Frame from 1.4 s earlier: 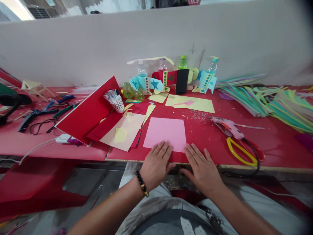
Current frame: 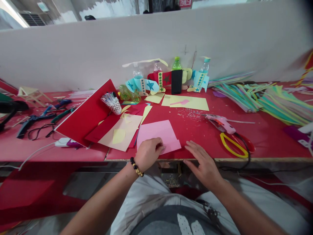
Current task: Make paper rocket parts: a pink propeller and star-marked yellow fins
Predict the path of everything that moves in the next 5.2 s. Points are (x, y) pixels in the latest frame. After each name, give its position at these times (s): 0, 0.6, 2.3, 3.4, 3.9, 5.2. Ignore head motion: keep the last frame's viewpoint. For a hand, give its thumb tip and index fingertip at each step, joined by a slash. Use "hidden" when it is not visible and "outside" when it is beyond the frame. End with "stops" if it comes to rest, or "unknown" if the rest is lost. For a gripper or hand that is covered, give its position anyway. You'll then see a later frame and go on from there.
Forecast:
pink paper sheet: (157, 137) (155, 134) (163, 139) (166, 139) stops
scissors with red and yellow handles: (231, 138) (230, 138) hidden (213, 191) (209, 188) (203, 181)
left hand: (163, 147)/(162, 148) (168, 142)/(170, 138) (174, 153)/(179, 145) (180, 156)/(187, 148) (181, 158)/(186, 150) (182, 152)/(183, 141)
right hand: (188, 159)/(185, 147) (239, 145)/(238, 140) unknown

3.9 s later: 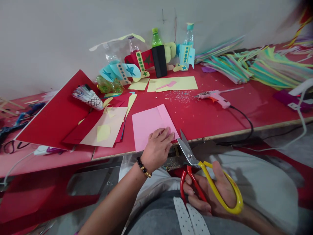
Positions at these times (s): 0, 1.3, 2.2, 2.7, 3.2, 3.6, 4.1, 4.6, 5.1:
pink paper sheet: (153, 127) (155, 129) (155, 129) (155, 132) (156, 134) (157, 139) (158, 142) (156, 141) (153, 143)
scissors with red and yellow handles: (198, 168) (192, 162) (189, 152) (191, 161) (191, 160) (191, 158) (199, 151) (210, 141) (194, 118)
left hand: (170, 143)/(175, 134) (171, 138)/(172, 126) (171, 141)/(172, 128) (172, 135)/(171, 122) (172, 140)/(173, 125) (175, 147)/(176, 132) (176, 154)/(177, 135) (166, 155)/(176, 136) (165, 148)/(171, 140)
right hand: (215, 160)/(193, 184) (208, 155)/(188, 176) (204, 147)/(183, 165) (206, 155)/(184, 173) (206, 153)/(185, 171) (208, 153)/(186, 170) (215, 147)/(193, 162) (205, 151)/(208, 144) (193, 121)/(199, 113)

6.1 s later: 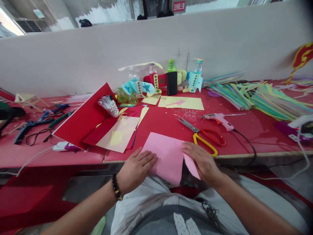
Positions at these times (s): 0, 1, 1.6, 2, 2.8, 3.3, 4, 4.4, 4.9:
pink paper sheet: (163, 156) (125, 131) (123, 127) stops
pink paper strip: (190, 163) (168, 132) (165, 113) (165, 115) (168, 119) (168, 121) stops
left hand: (148, 165)/(159, 158) (106, 137)/(114, 131) (163, 106)/(165, 115) (167, 111)/(166, 114) (163, 113)/(163, 112) (163, 114)/(164, 113) (166, 112)/(163, 112) stops
right hand: (190, 155)/(182, 149) (171, 125)/(171, 131) (164, 115)/(162, 117) (164, 114)/(165, 116) (167, 113)/(167, 112) (169, 115)/(167, 113) (168, 113)/(166, 111) (165, 113)/(166, 115) (164, 112)/(167, 117)

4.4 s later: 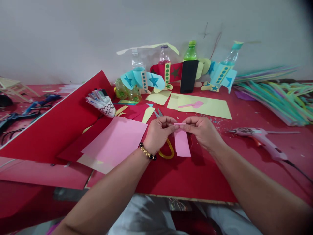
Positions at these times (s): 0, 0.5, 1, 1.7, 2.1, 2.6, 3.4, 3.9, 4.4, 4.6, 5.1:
pink paper strip: (182, 140) (182, 141) (184, 142) (181, 139) (182, 141) (181, 142) (176, 124) stops
left hand: (183, 126)/(177, 123) (183, 126)/(177, 125) (184, 128)/(179, 126) (181, 126)/(175, 128) (181, 126)/(176, 128) (180, 125)/(176, 128) (174, 118)/(169, 121) (172, 115)/(167, 119) stops
right hand: (179, 126)/(181, 128) (179, 124)/(182, 130) (179, 124)/(185, 131) (177, 127)/(182, 131) (176, 129)/(185, 135) (176, 129)/(186, 136) (180, 128)/(181, 128) (182, 122)/(185, 127) stops

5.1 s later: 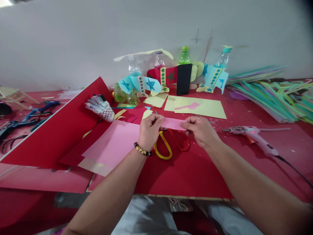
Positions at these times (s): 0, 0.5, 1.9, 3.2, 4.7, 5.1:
pink paper strip: (173, 124) (174, 123) (175, 122) (174, 127) (180, 134) (179, 133)
left hand: (166, 117)/(165, 121) (168, 118)/(165, 122) (170, 122)/(164, 120) (178, 129)/(174, 124) (177, 127)/(173, 130) (178, 127)/(173, 129)
right hand: (178, 123)/(183, 127) (182, 120)/(182, 122) (187, 124)/(186, 123) (176, 126)/(177, 133) (174, 128)/(176, 138) (174, 129)/(178, 139)

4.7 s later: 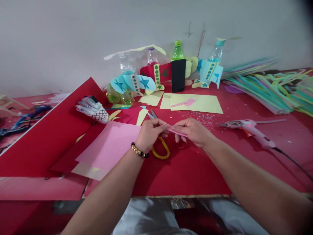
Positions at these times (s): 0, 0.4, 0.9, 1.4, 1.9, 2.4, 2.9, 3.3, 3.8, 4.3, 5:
pink paper strip: (176, 132) (175, 131) (174, 131) (174, 133) (170, 130) (169, 128) (170, 133) (173, 129) (156, 109) (147, 108) (132, 100)
scissors with red and yellow handles: (162, 136) (162, 136) (162, 136) (162, 136) (162, 136) (162, 136) (162, 136) (162, 136) (162, 136) (174, 132) (171, 127)
left hand: (173, 125)/(168, 128) (173, 125)/(169, 128) (173, 125)/(167, 128) (171, 127)/(167, 129) (166, 124)/(163, 127) (166, 126)/(164, 128) (171, 130)/(167, 135) (170, 130)/(165, 135) (161, 117)/(157, 120) (157, 115)/(154, 117) (143, 109)/(141, 112)
right hand: (170, 127)/(173, 137) (169, 127)/(174, 138) (169, 128)/(174, 139) (169, 129)/(172, 138) (170, 130)/(175, 137) (174, 129)/(175, 134) (175, 129)/(178, 134) (177, 121)/(182, 125) (165, 141)/(168, 134) (183, 138)/(181, 132) (174, 133)/(168, 136)

